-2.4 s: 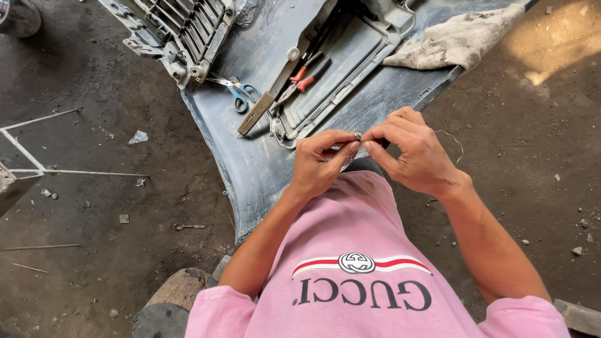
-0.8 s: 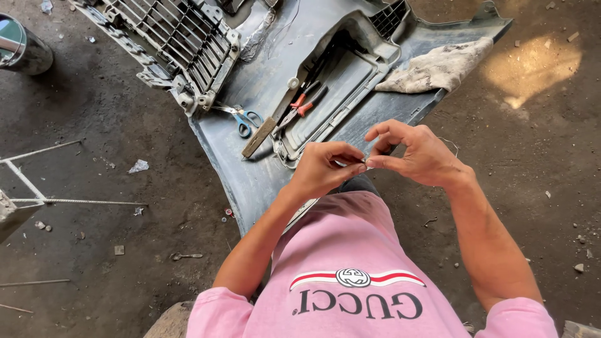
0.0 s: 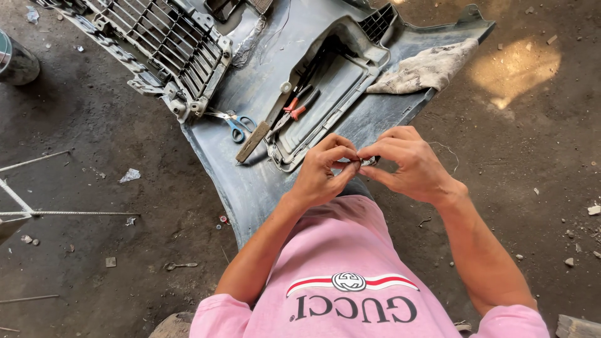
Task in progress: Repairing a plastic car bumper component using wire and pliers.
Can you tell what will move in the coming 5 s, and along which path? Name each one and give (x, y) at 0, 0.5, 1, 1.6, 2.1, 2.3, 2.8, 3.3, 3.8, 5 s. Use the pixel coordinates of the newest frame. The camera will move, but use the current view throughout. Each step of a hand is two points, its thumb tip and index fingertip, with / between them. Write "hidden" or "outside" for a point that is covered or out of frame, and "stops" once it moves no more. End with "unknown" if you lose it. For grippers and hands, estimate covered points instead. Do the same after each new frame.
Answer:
thin metal wire: (441, 146) (443, 168) (393, 151) (369, 149) hidden hidden hidden hidden hidden (370, 158)
small dark plastic bumper fragment: (367, 161) (362, 158) (359, 155) (359, 151) (358, 157) (358, 159) (362, 153) (360, 154) (339, 156) (344, 156)
left hand: (357, 164)/(360, 157) (353, 160)/(354, 156) (351, 159)/(350, 156) (356, 159)/(356, 149) (364, 165)/(362, 154) (350, 158)/(360, 151) (356, 158)/(357, 152) (368, 161)/(368, 147) (362, 157)/(363, 148) (362, 154)/(361, 149)
right hand: (365, 171)/(362, 155) (364, 166)/(364, 148) (419, 160)/(413, 147) (379, 154)/(380, 147) (365, 157)/(373, 148) (359, 165)/(371, 150) (362, 162)/(372, 149) (367, 160)/(373, 147) (370, 151)/(374, 148) (377, 150)/(382, 149)

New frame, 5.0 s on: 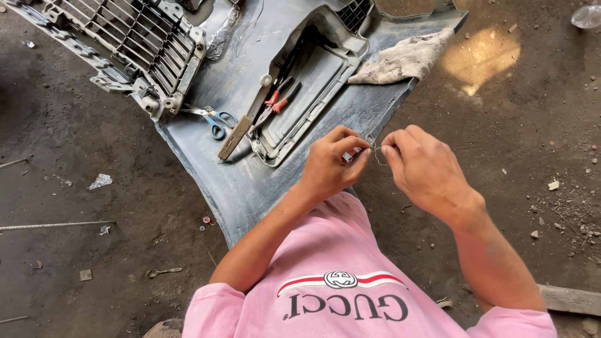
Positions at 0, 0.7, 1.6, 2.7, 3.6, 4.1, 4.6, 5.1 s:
thin metal wire: (377, 156) (376, 155) hidden (393, 159) hidden hidden hidden (378, 143)
small dark plastic bumper fragment: (350, 155) (357, 151) hidden (347, 156) (359, 153) (365, 152) (369, 151) (370, 149)
left hand: (369, 152)/(368, 147) (371, 148)/(368, 146) (363, 153)/(384, 136) (366, 154)/(364, 150) (359, 153)/(356, 150) (365, 143)/(360, 139) (371, 146)/(368, 138) (356, 154)/(362, 147)
right hand: (385, 148)/(389, 147) (379, 169)/(387, 150) (378, 163)/(371, 150) (413, 164)/(419, 140) (367, 160)/(367, 151) (376, 156)/(373, 144) (382, 149)/(378, 142) (384, 144)/(382, 138)

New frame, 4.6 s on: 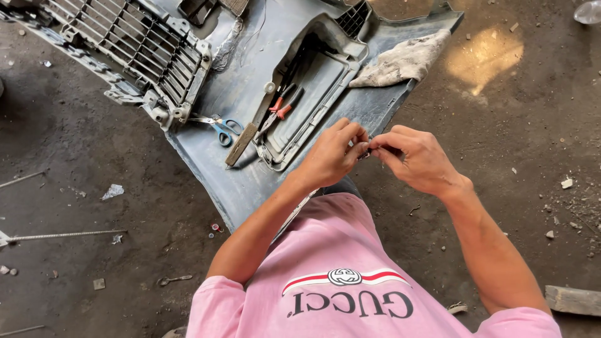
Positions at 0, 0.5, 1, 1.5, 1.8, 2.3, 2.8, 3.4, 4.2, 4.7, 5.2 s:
small dark plastic bumper fragment: (365, 152) (366, 150) (373, 148) (369, 155) (365, 160) (377, 156) hidden hidden hidden (333, 160) hidden
left hand: (367, 147)/(364, 140) (353, 156)/(359, 149) (370, 146)/(365, 143) (364, 148)/(368, 140) (367, 151)/(364, 145) (371, 153)/(364, 149) (365, 166)/(360, 159) (373, 169)/(370, 173) (341, 153)/(339, 161) (342, 151)/(339, 156) (341, 149)/(336, 150)
right hand: (378, 150)/(373, 143) (379, 145)/(377, 139) (381, 150)/(377, 138) (384, 157)/(377, 146) (381, 159)/(377, 149) (390, 157)/(380, 150) (390, 148)/(379, 143) (387, 143)/(361, 149) (334, 157)/(327, 166) (325, 165)/(308, 156) (329, 175)/(317, 165)

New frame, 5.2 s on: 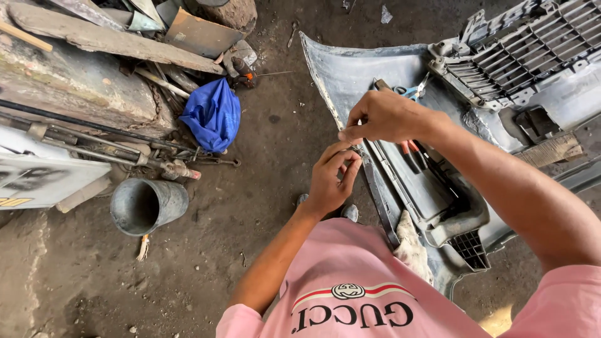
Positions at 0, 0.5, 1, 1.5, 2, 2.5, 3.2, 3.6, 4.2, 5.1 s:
thin metal wire: hidden hidden hidden (342, 168) (329, 192) (322, 192) (337, 198) hidden hidden hidden
left hand: (358, 161)/(358, 158) (356, 161)/(354, 158) (357, 168)/(356, 158) (357, 164)/(358, 157) (354, 155)/(354, 145) (351, 152)/(349, 145) (344, 154)/(344, 149) (347, 165)/(345, 166) (353, 169)/(342, 167) (355, 143)/(365, 149)
right hand: (344, 136)/(354, 135) (320, 119)/(316, 119) (361, 165)/(362, 159) (364, 167)/(369, 153) (367, 168)/(375, 160) (355, 163)/(362, 159) (362, 159)/(372, 154) (367, 153)/(370, 147) (367, 165)/(374, 164) (367, 166)/(369, 159)

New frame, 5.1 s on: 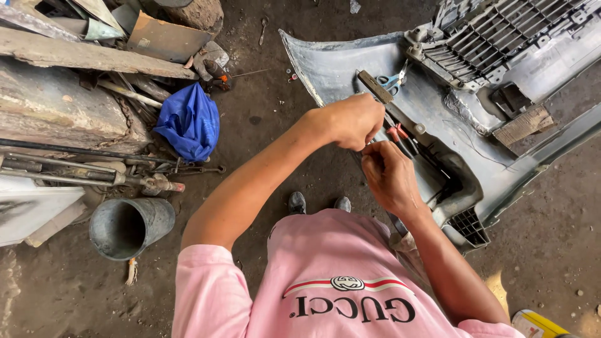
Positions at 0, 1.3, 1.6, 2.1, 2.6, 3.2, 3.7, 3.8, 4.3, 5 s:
left hand: (352, 137)/(363, 141) (348, 158)/(344, 157) (354, 155)/(351, 152) (358, 162)/(362, 152) (368, 145)/(378, 143) (371, 140)/(367, 141) (362, 142)/(361, 137) (360, 142)/(359, 139) (351, 149)/(349, 148) (353, 157)/(357, 148)
right hand: (368, 158)/(368, 152) (350, 144)/(341, 130) (360, 146)/(367, 134) (372, 162)/(367, 142) (376, 154)/(379, 139) (380, 155)/(380, 146) (374, 153)/(376, 144) (369, 152)/(372, 142) (362, 143)/(360, 133) (371, 147)/(373, 147)

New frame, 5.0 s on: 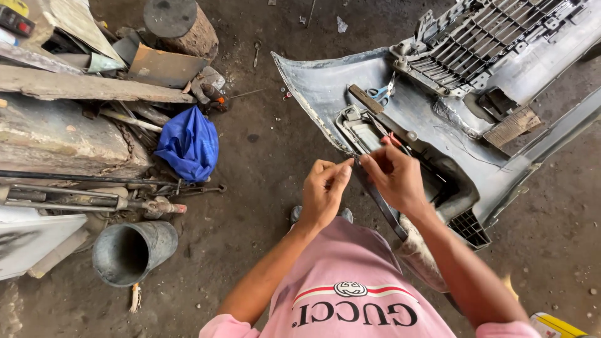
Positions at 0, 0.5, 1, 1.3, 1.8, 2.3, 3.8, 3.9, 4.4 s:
thin metal wire: hidden (338, 184) hidden hidden hidden hidden hidden hidden (302, 150)
left hand: (348, 169)/(351, 161) (351, 154)/(368, 149) (350, 155)/(368, 153) (354, 148)/(352, 153) (343, 160)/(345, 154) (347, 165)/(341, 168) (342, 165)/(333, 162) (348, 163)/(339, 158) (335, 156)/(330, 159)
right hand: (365, 159)/(367, 159) (358, 163)/(354, 170) (353, 162)/(351, 168) (360, 165)/(361, 167) (357, 159)/(356, 148) (358, 163)/(343, 148) (349, 131)/(351, 115) (335, 133)/(331, 111) (342, 114)/(343, 97)

